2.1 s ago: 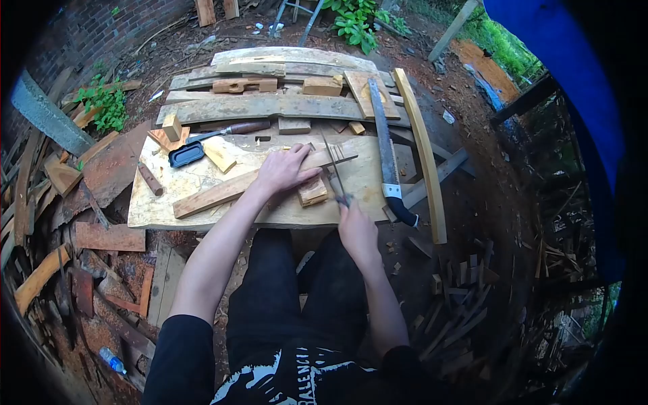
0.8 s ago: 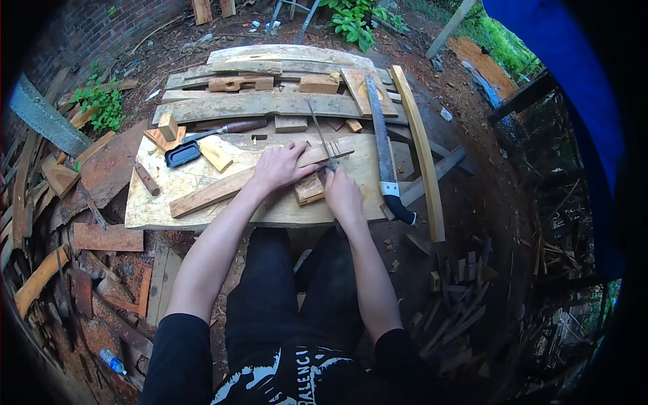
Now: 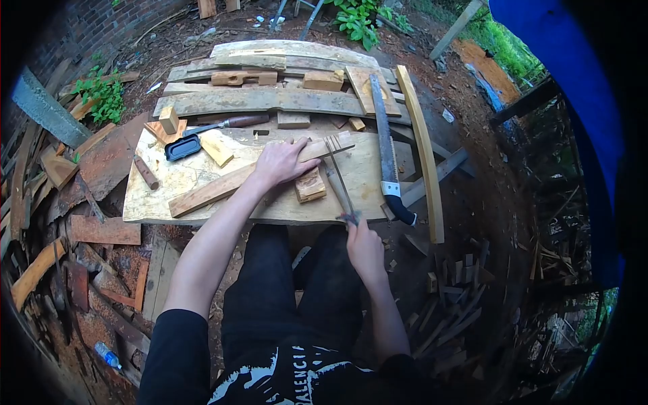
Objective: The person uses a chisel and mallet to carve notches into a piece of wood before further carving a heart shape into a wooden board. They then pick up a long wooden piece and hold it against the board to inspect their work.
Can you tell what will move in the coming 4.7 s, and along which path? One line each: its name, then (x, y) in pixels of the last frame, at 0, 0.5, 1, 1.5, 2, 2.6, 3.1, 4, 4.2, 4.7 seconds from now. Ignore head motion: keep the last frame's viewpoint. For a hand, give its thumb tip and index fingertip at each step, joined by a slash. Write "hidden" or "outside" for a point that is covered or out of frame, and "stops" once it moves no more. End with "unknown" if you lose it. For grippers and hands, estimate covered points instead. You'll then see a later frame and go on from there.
small narrow-bladed hand saw: (345, 195) (331, 159) (332, 160) (339, 188) (330, 154) (328, 147) (329, 152) (336, 158) (331, 162) (340, 181)
right hand: (352, 225)/(358, 223) (336, 183)/(343, 182) (336, 184)/(344, 185) (341, 215)/(348, 214) (331, 177)/(338, 179) (330, 167)/(337, 172) (331, 177)/(340, 181) (341, 180)/(348, 187) (332, 180)/(340, 186) (344, 203)/(350, 206)

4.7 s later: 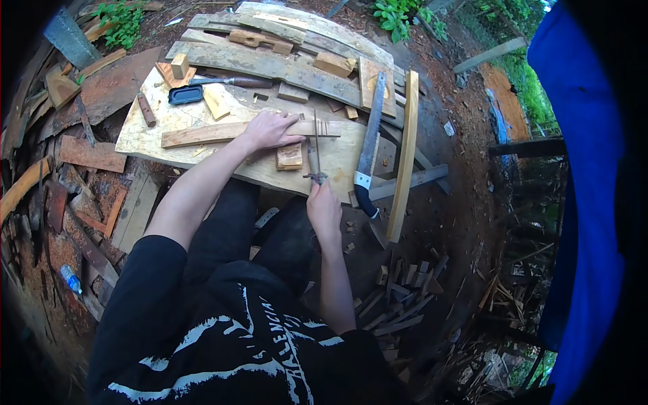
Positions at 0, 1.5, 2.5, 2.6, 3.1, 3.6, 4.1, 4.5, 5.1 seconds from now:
small narrow-bladed hand saw: (318, 162) (321, 161) (311, 166) (312, 162) (310, 171) (309, 137) (312, 148) (311, 133) (310, 130)
curved wooden slat with notches: (250, 130) (248, 139) (247, 139) (246, 139) (245, 145) (246, 139) stops
left hand: (303, 139)/(295, 118) (289, 121)/(274, 117) (288, 117)/(278, 126) (289, 118)/(279, 125) (286, 119)/(277, 128) (289, 121)/(277, 130) stops
right hand: (315, 182)/(321, 186) (321, 182)/(320, 189) (309, 186)/(313, 195) (309, 180)/(313, 190) (308, 192)/(313, 198) (306, 154)/(310, 163) (309, 166)/(312, 176) (308, 149)/(311, 158) (309, 147)/(312, 157)

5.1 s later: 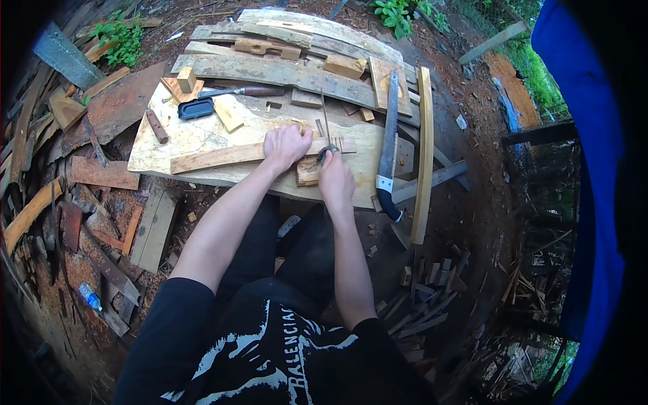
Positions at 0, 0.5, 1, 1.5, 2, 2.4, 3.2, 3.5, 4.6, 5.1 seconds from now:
small narrow-bladed hand saw: (328, 137) (333, 165) (333, 178) (329, 151) (329, 142) (332, 180) (331, 150) (332, 160) (333, 159) (334, 186)
right hand: (328, 154)/(332, 164) (335, 187)/(338, 196) (331, 201)/(336, 207) (330, 177)/(333, 183) (327, 158)/(331, 166) (331, 204)/(336, 209) (331, 173)/(335, 180) (329, 183)/(333, 188) (331, 178)/(335, 186) (332, 210)/(337, 215)

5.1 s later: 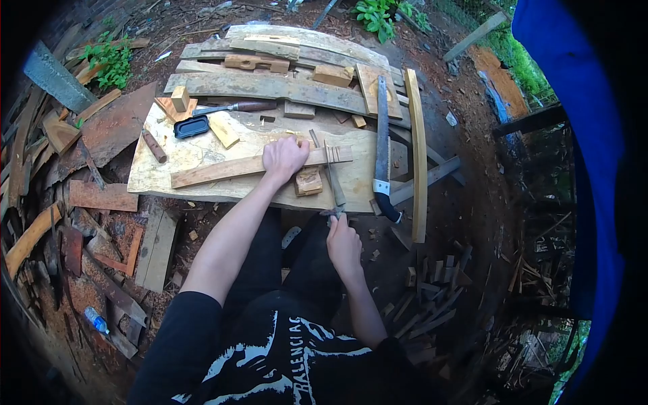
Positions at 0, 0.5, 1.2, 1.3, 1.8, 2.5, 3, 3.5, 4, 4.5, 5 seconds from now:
small narrow-bladed hand saw: (333, 193) (328, 167) (327, 163) (330, 186) (326, 151) (327, 164) (325, 149) (329, 178) (332, 196) (327, 167) (325, 147)
right hand: (332, 217)/(338, 221) (327, 190)/(332, 195) (325, 181)/(329, 185) (329, 210)/(334, 213) (325, 171)/(330, 176) (327, 185)/(332, 191) (324, 166)/(329, 173) (331, 199)/(336, 204) (330, 219)/(336, 224) (326, 188)/(331, 192) (324, 164)/(328, 171)

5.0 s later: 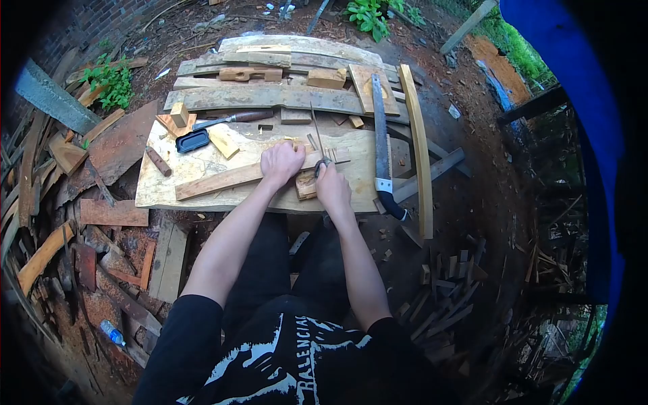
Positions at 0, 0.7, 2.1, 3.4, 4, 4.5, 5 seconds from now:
small narrow-bladed hand saw: (322, 150) (322, 152) (327, 169) (328, 169) (320, 145) (324, 161) (330, 191)
right hand: (322, 167)/(328, 173) (323, 168)/(328, 172) (327, 188)/(330, 190) (330, 189)/(335, 195) (321, 166)/(327, 173) (324, 178)/(328, 183) (330, 212)/(335, 216)

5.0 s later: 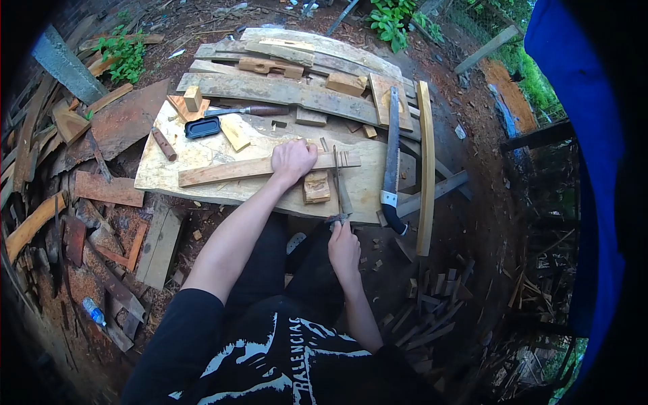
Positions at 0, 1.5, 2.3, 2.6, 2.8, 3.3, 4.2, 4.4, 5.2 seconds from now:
small narrow-bladed hand saw: (338, 198) (340, 185) (334, 156) (342, 188) (336, 162) (344, 207) (334, 162) (340, 197) (326, 179)
right hand: (336, 220)/(339, 223) (342, 204)/(345, 211) (333, 170)/(338, 180) (347, 208)/(353, 216) (338, 177)/(342, 188) (346, 231)/(351, 237) (335, 180)/(341, 188) (339, 221)/(345, 227) (325, 198)/(330, 203)

